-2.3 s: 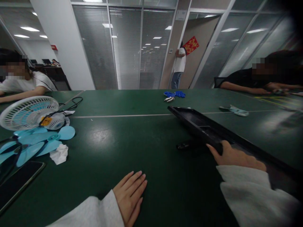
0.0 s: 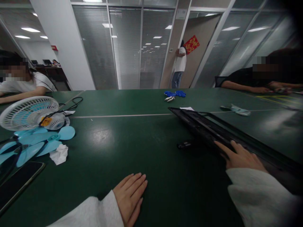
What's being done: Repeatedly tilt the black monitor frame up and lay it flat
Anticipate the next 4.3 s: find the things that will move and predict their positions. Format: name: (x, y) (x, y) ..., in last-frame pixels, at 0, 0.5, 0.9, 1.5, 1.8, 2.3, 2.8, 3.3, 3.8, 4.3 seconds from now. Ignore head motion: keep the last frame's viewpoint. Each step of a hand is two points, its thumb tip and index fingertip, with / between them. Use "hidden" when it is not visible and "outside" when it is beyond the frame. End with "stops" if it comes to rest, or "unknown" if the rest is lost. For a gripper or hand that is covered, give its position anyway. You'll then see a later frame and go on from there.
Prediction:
black monitor back housing with stand: (218, 140) (210, 134) (180, 132) (135, 160) (136, 162) (137, 153) stops
black LG monitor bezel frame: (222, 137) (203, 129) (175, 130) (146, 155) (145, 156) (147, 151) (147, 152) (143, 166) (143, 165) (141, 166)
left hand: (141, 198)/(149, 182) (141, 199)/(150, 183) (141, 199)/(153, 187) (146, 221)/(155, 213) (146, 217)/(154, 209) (146, 212)/(155, 202) (147, 215)/(156, 202) (147, 213)/(152, 212) (138, 207)/(143, 186) (139, 204)/(141, 181)
right hand: (223, 152)/(218, 142) (204, 152)/(202, 141) (187, 162)/(175, 147) (176, 184)/(151, 171) (178, 186)/(151, 173) (168, 178)/(155, 158) (164, 157)/(162, 150) (168, 168)/(165, 164) (167, 169)/(165, 163) (166, 171)/(162, 163)

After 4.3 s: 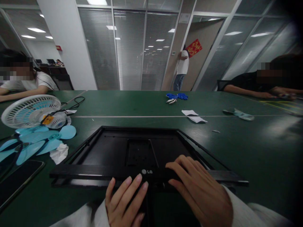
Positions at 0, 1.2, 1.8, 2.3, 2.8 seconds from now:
black LG monitor bezel frame: (145, 171) (143, 176) (143, 179) stops
left hand: (144, 212)/(146, 187) (142, 207)/(145, 187) (142, 207)/(146, 190) (141, 205)/(147, 190) (143, 204)/(147, 188)
right hand: (173, 177)/(167, 168) (166, 183)/(161, 172) (166, 187)/(158, 174) stops

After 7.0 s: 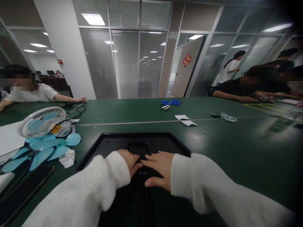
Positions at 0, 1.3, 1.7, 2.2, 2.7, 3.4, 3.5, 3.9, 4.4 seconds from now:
black monitor back housing with stand: (139, 151) (177, 138) (206, 140) (210, 140) (212, 144) stops
black LG monitor bezel frame: (142, 172) (169, 144) (196, 142) (204, 144) (209, 141) (214, 142) stops
right hand: (143, 185)/(140, 160) (172, 151)/(173, 145) (195, 145)/(202, 144) (204, 147)/(211, 148) (208, 147)/(219, 151) (213, 147)/(225, 151) stops

